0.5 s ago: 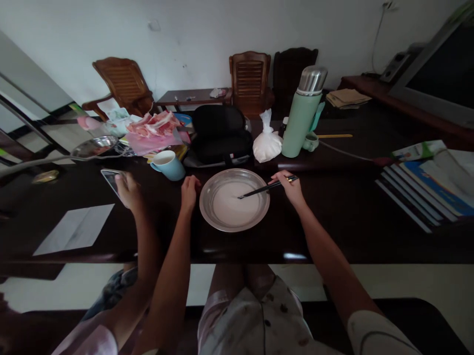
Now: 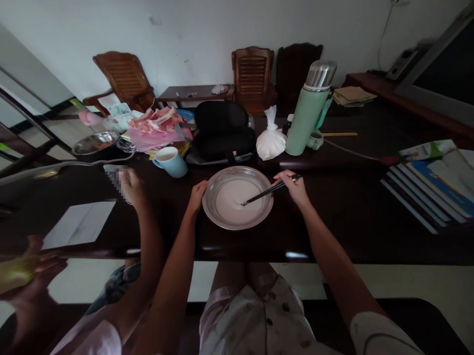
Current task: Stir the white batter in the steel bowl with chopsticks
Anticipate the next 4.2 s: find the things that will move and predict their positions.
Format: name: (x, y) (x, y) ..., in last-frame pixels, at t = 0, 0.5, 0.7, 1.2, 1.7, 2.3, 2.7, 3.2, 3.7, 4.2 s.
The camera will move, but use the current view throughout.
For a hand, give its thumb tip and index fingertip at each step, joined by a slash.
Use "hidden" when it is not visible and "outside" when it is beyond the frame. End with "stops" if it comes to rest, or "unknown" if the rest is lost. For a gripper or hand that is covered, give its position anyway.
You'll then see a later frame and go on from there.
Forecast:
right hand: (279, 174)/(273, 179) (273, 177)/(269, 183) (277, 173)/(272, 177) (281, 171)/(275, 176) (279, 173)/(273, 180) (271, 179)/(266, 182) (273, 178)/(267, 184) (271, 178)/(265, 185) (273, 177)/(268, 182) (276, 175)/(271, 180)

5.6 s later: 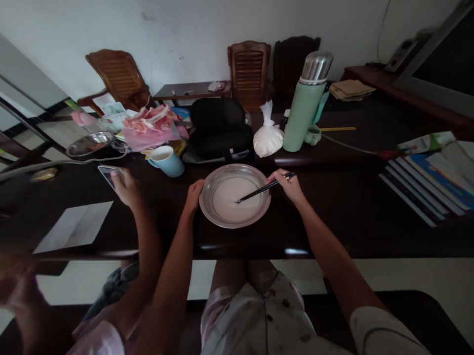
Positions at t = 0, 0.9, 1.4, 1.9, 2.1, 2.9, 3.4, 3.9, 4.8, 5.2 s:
left hand: (206, 182)/(202, 191) (206, 181)/(202, 191) (205, 182)/(202, 191) (207, 180)/(203, 191) (206, 181)/(202, 191) (206, 181)/(201, 191) (205, 181)/(201, 191) (206, 182)/(201, 191) (205, 181)/(209, 172) (208, 182)/(211, 172)

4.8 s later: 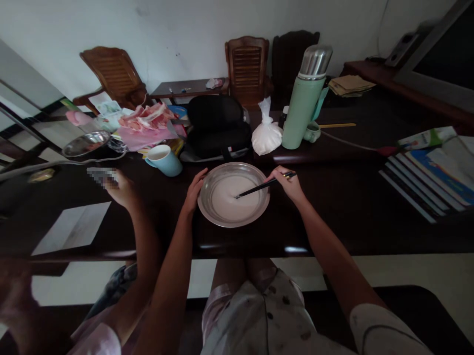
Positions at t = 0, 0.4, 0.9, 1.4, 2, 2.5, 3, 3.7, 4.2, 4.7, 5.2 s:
pair of black chopsticks: (266, 184) (266, 183) (265, 189) (257, 190) (261, 182) (268, 181) (269, 184) (258, 190) (264, 189) (269, 185) (271, 181)

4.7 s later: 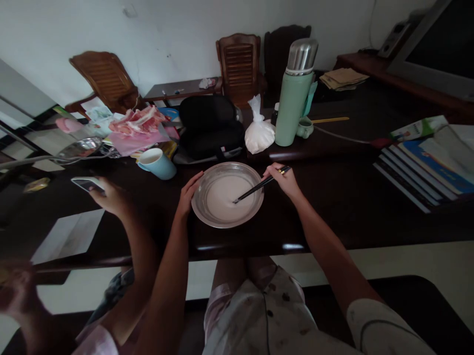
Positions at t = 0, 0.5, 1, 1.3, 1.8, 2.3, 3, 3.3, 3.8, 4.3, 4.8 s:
pair of black chopsticks: (261, 184) (263, 180) (260, 177) (250, 189) (259, 189) (266, 181) (265, 184) (249, 185) (251, 188) (258, 186) (264, 183)
right hand: (267, 166)/(264, 177) (270, 164)/(265, 173) (267, 165)/(263, 172) (256, 175)/(253, 184) (264, 169)/(262, 179) (273, 162)/(269, 173) (271, 164)/(267, 174) (255, 176)/(251, 183) (257, 175)/(253, 181) (264, 169)/(261, 178) (270, 164)/(266, 174)

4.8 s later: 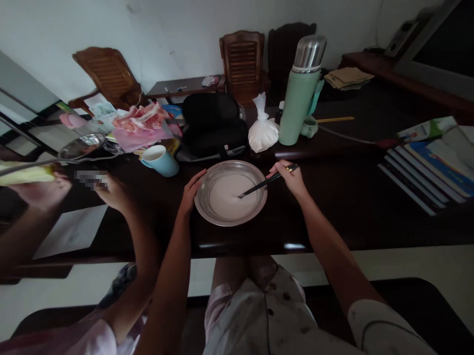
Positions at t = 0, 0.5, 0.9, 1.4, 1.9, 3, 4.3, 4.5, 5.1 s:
pair of black chopsticks: (268, 181) (262, 177) (253, 187) (262, 186) (268, 179) (259, 177) (265, 180) (259, 184) (258, 185)
right hand: (274, 163)/(270, 172) (270, 166)/(265, 172) (260, 174)/(256, 183) (269, 167)/(264, 177) (276, 161)/(271, 170) (267, 168)/(262, 173) (273, 164)/(268, 173) (266, 169)/(262, 178) (264, 171)/(261, 180)

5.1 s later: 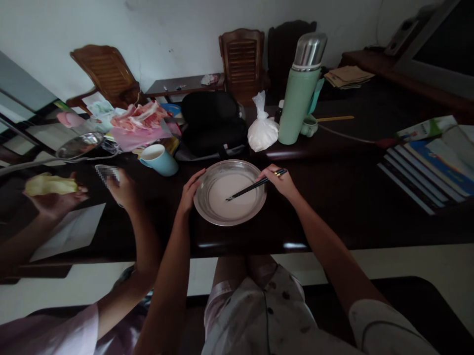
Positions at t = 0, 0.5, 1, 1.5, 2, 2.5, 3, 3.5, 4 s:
pair of black chopsticks: (257, 184) (262, 185) (268, 181) (265, 178) (260, 177) (254, 181) (252, 187) (260, 186) (266, 179)
right hand: (264, 170)/(260, 180) (270, 165)/(266, 175) (275, 161)/(270, 170) (273, 162)/(267, 169) (267, 165)/(263, 174) (261, 172)/(256, 180) (259, 174)/(255, 183) (269, 166)/(265, 177) (273, 162)/(269, 170)

